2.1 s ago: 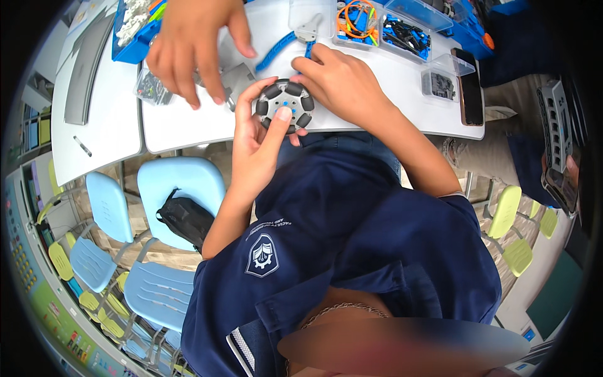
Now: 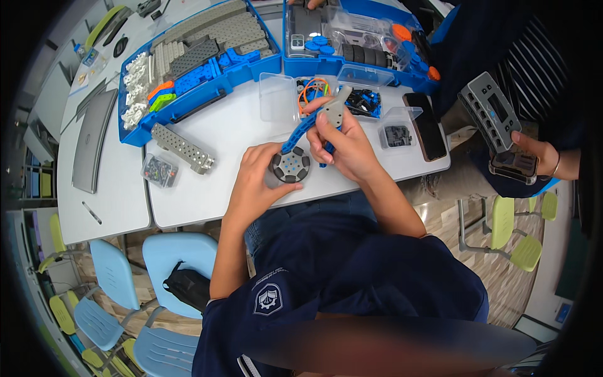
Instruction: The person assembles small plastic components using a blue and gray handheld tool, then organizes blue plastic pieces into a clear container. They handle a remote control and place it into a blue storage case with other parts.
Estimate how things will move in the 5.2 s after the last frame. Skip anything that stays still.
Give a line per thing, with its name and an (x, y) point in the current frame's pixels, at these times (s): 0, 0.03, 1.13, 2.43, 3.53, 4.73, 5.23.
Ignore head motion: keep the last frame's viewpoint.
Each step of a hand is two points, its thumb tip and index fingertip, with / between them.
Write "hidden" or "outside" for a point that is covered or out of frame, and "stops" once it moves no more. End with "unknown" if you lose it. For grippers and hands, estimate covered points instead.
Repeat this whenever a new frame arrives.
gray and black omni wheel: (290, 164) (290, 164) (295, 158) (300, 154) (304, 150) (305, 152) (302, 156)
blue and gray pin pliers: (325, 117) (324, 118) (327, 116) (333, 106) (314, 113) (305, 128) (357, 114)
left hand: (299, 189)/(283, 145) (300, 188)/(282, 146) (307, 179)/(286, 142) (312, 171)/(291, 137) (317, 169)/(292, 137) (317, 169)/(292, 140) (318, 169)/(289, 142)
right hand: (318, 112)/(305, 111) (317, 112)/(304, 112) (316, 107)/(311, 116) (322, 89)/(315, 97) (303, 96)/(298, 105) (298, 110)/(296, 110) (372, 88)/(353, 87)

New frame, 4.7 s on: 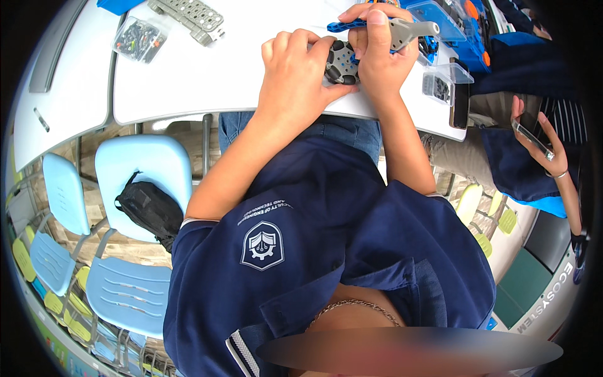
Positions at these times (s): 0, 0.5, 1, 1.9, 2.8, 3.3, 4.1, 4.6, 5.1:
gray and black omni wheel: (343, 63) (340, 66) (313, 27) (392, 5) outside outside outside (463, 19) (445, 16)
blue and gray pin pliers: (388, 35) (459, 57) (453, 69) (430, 47) (464, 46) (478, 46) (501, 125) (492, 159) (489, 146)
small round blue hub: hidden hidden (316, 27) hidden hidden (448, 20) (494, 98) (486, 138) (481, 124)
left hand: (349, 87)/(333, 45) (351, 88)/(332, 45) (305, 17)/(311, 10) (404, 6)/(405, 10) outside outside outside (468, 13)/(477, 24) (441, 5)/(463, 28)
right hand: (374, 14)/(367, 13) (471, 43)/(450, 29) (450, 48)/(433, 43) (399, 21)/(411, 13) outside (460, 26)/(452, 30) (501, 107)/(495, 99) (492, 145)/(487, 139) (488, 132)/(482, 125)

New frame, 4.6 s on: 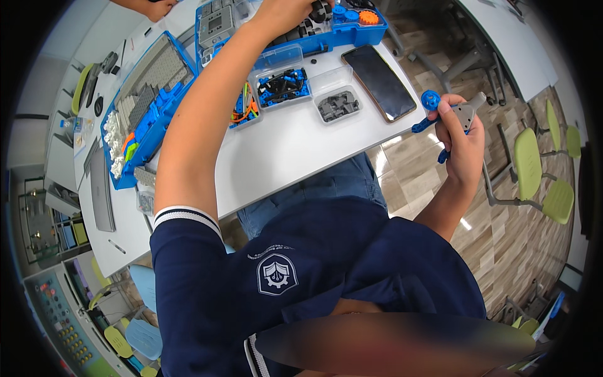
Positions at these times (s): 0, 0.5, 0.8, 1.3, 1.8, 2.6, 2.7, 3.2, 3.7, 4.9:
gray and black omni wheel: (318, 11) (310, 25) (314, 28) hidden hidden (317, 26) stops
blue and gray pin pliers: (456, 117) (439, 106) (391, 87) (419, 79) (440, 93) (394, 95) (383, 94) (329, 94) (294, 84) (305, 93)
small round blue hub: (431, 100) (411, 92) (352, 81) (385, 62) (410, 72) (362, 86) (348, 89) (293, 99) (263, 87) (267, 133)
left hand: (312, 2)/(327, 0) (294, 23)/(330, 17) (294, 32)/(322, 21) (321, 54)/(328, 54) (321, 56)/(326, 55) (234, 93)/(230, 76) (228, 93)/(228, 79) (233, 99)/(234, 89) (260, 111)/(253, 83) (270, 148)/(272, 135)
right hand: (442, 101)/(435, 99) (422, 93)/(416, 91) (366, 81)/(363, 81) (398, 63)/(391, 63) (422, 74)/(415, 74) (374, 85)/(368, 85) (360, 87)/(355, 85) (302, 96)/(302, 95) (272, 81)/(271, 83) (280, 83)/(277, 89)

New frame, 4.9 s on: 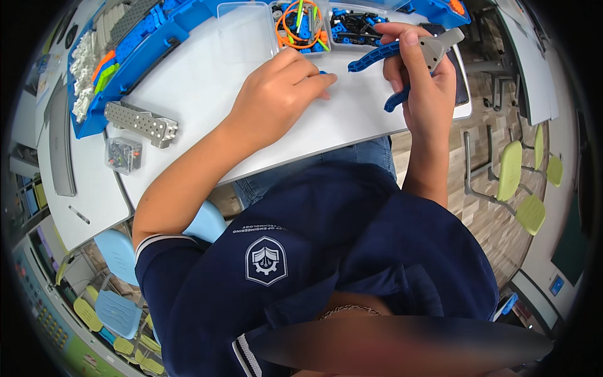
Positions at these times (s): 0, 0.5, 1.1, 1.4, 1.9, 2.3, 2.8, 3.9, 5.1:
blue and gray pin pliers: (422, 53) (423, 61) (404, 71) (389, 81) (375, 103) (370, 103) (367, 101) (370, 94) outside
small round blue hub: (323, 74) (320, 86) (322, 94) (323, 93) (324, 96) (325, 97) (329, 99) (320, 84) (318, 99)
left hand: (320, 93)/(333, 78) (326, 104)/(340, 66) (328, 110)/(334, 67) (327, 110)/(324, 82) (326, 106)/(324, 86) (324, 106)/(329, 82) (327, 111)/(330, 86) (331, 97)/(322, 75) (326, 108)/(318, 99)
right hand: (401, 27)/(377, 30) (413, 38)/(391, 43) (374, 53)/(375, 67) (349, 82)/(363, 87) (353, 120)/(385, 101) (350, 118)/(379, 100) (351, 115)/(376, 95) (348, 106)/(373, 92) outside

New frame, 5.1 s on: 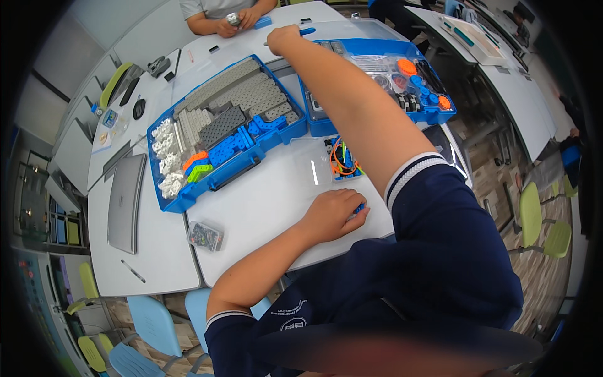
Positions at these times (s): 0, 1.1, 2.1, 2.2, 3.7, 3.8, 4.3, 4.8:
blue and gray pin pliers: (294, 35) (285, 41) (295, 20) (297, 19) (398, 216) (402, 223) (404, 224) (400, 227)
small round blue hub: (359, 207) (360, 211) (368, 210) (367, 210) hidden hidden hidden (329, 210)
clear box of blue pins: (263, 23) (263, 23) (267, 34) (266, 33) (376, 212) (379, 214) (367, 210) (363, 211)
left hand: (365, 213)/(358, 207) (366, 217)/(357, 211) (366, 216)/(365, 208) (367, 215)/(365, 208) (356, 227)/(350, 202) (359, 229)/(355, 199) (353, 226)/(356, 198) (351, 229)/(348, 201)
right hand: (275, 46)/(278, 45) (272, 46)/(260, 31) (274, 41)/(273, 31) (270, 40)/(272, 28) (389, 228)/(381, 203) (391, 230)/(384, 204) (389, 218)/(375, 203) (382, 220)/(371, 206)

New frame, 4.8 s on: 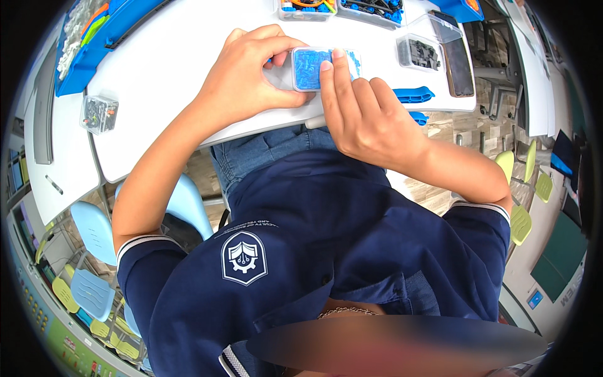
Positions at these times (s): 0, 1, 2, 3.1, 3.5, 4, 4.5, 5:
blue and gray pin pliers: (377, 109) (377, 96) (442, 50) (369, 64) (358, 64) (370, 81) (408, 53) (372, 48)
small round blue hub: (269, 64) hidden hidden (281, 61) (294, 67) (303, 93) (202, 81) (261, 59)
clear box of blue pins: (322, 69) (323, 68) (312, 49) stops
left hand: (298, 96)/(302, 55) (298, 97)/(297, 56) (301, 95)/(270, 41) (296, 70)/(278, 35) (303, 81)/(305, 46) (308, 107)/(303, 70) (270, 83)/(252, 51) (287, 63)/(278, 50)
right hand: (351, 92)/(336, 64) (341, 88)/(317, 55) (405, 15)/(394, 14) (363, 74)/(370, 46) (361, 72)/(362, 45) (372, 80)/(374, 64) (391, 63)/(400, 49) (376, 57)/(383, 38)

